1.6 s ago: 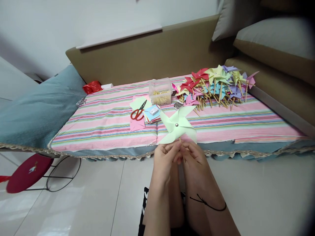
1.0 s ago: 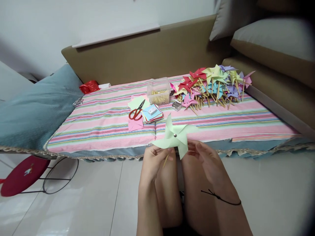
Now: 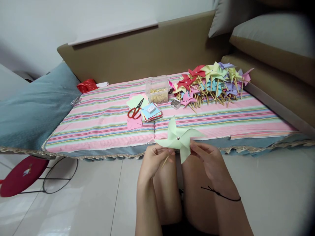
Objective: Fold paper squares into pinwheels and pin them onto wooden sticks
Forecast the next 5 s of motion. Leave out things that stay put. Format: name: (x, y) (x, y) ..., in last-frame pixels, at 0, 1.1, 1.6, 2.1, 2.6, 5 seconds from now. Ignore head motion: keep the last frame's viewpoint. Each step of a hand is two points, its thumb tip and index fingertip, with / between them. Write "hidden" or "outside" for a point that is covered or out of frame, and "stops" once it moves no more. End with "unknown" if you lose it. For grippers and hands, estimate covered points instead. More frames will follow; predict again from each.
light green paper pinwheel: (178, 138) (177, 136) (179, 133) (173, 126) (173, 125) (214, 75)
left hand: (177, 149)/(176, 151) (174, 148)/(176, 148) (174, 148)/(174, 146) (171, 148)/(171, 146) (170, 147)/(169, 144) unknown
right hand: (191, 144)/(189, 147) (182, 143)/(182, 145) (186, 143)/(185, 147) (190, 140)/(185, 143) (186, 142)/(184, 146) (191, 124)/(189, 127)

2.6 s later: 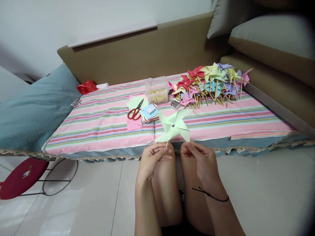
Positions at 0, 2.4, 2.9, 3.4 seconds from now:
light green paper pinwheel: (173, 126) (213, 76) stops
right hand: (186, 143)/(184, 147) (191, 125)/(189, 128) (190, 155)/(192, 143) (192, 156)/(195, 144)

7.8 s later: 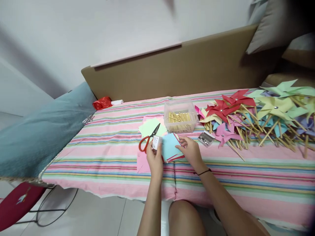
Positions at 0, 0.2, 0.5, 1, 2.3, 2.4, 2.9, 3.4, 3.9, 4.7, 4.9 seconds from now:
light blue paper square: (170, 146) (169, 146) (169, 147) (174, 146) outside outside outside hidden hidden hidden hidden
small white box: (157, 142) (154, 143) (151, 144) (158, 145) (172, 145) stops
right hand: (176, 145)/(178, 140) (176, 145)/(178, 143) (177, 145)/(180, 148) (183, 144)/(184, 146) outside outside outside unknown

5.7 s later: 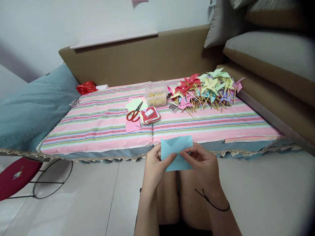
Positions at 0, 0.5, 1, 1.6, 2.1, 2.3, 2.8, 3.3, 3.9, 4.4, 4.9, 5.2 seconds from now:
light blue paper square: (177, 153) (177, 154) (176, 152) (177, 153) (175, 171) (176, 171) (178, 169) (177, 166) (177, 165) (178, 157) stops
left hand: (178, 153)/(174, 146) (177, 153)/(171, 147) (175, 152)/(168, 146) (164, 145)/(161, 142) (172, 155)/(169, 148) (172, 154)/(170, 147) (171, 158)/(175, 151) (178, 159)/(174, 145) (177, 159)/(173, 148) (169, 148)/(156, 136) (179, 150)/(163, 139) (178, 151)/(162, 139)
right hand: (181, 151)/(183, 155) (180, 152)/(183, 155) (179, 152)/(190, 136) (181, 151)/(191, 136) (177, 166)/(177, 146) (177, 167)/(177, 147) (179, 165)/(180, 145) (180, 162)/(181, 142) (178, 161)/(181, 141) (182, 153)/(190, 139) stops

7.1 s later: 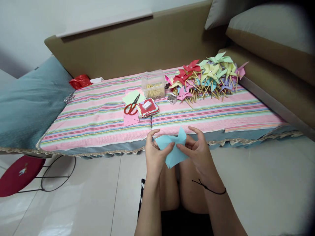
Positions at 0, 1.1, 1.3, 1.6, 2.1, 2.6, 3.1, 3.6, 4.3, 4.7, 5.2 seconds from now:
light blue paper square: (175, 146) (180, 142) (180, 142) (180, 143) (179, 145) (179, 148) (178, 149) (178, 149) (176, 147) (177, 148) (172, 142)
left hand: (175, 143)/(160, 131) (176, 142)/(170, 135) (176, 142)/(171, 135) (178, 142)/(163, 135) (179, 143)/(164, 134) (179, 146)/(166, 136) (179, 147)/(165, 138) (178, 147)/(164, 137) (175, 145)/(160, 136) (176, 145)/(161, 135) (169, 141)/(153, 135)
right hand: (177, 143)/(188, 128) (182, 138)/(194, 128) (181, 139)/(193, 127) (182, 139)/(194, 127) (180, 143)/(191, 128) (180, 145)/(190, 129) (179, 146)/(188, 129) (179, 146)/(188, 130) (180, 141)/(187, 128) (178, 144)/(188, 129) (191, 134)/(194, 125)

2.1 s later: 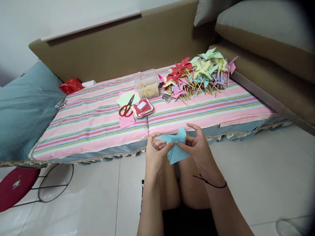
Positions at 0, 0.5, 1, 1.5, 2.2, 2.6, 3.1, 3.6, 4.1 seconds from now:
light blue paper square: (176, 144) (176, 147) (175, 148) (175, 149) (173, 146) (173, 147) (168, 142) (162, 140) (167, 138)
left hand: (175, 142)/(160, 135) (176, 145)/(162, 136) (176, 146)/(161, 138) (174, 146)/(160, 138) (171, 144)/(156, 137) (173, 145)/(157, 136) (165, 141)/(149, 137) (159, 138)/(145, 138) (165, 139)/(148, 138)
right hand: (176, 142)/(186, 126) (176, 144)/(185, 127) (176, 145)/(183, 128) (175, 146)/(184, 128) (176, 140)/(183, 127) (174, 143)/(184, 127) (186, 133)/(189, 123) (171, 147)/(168, 146) (170, 142)/(171, 140)

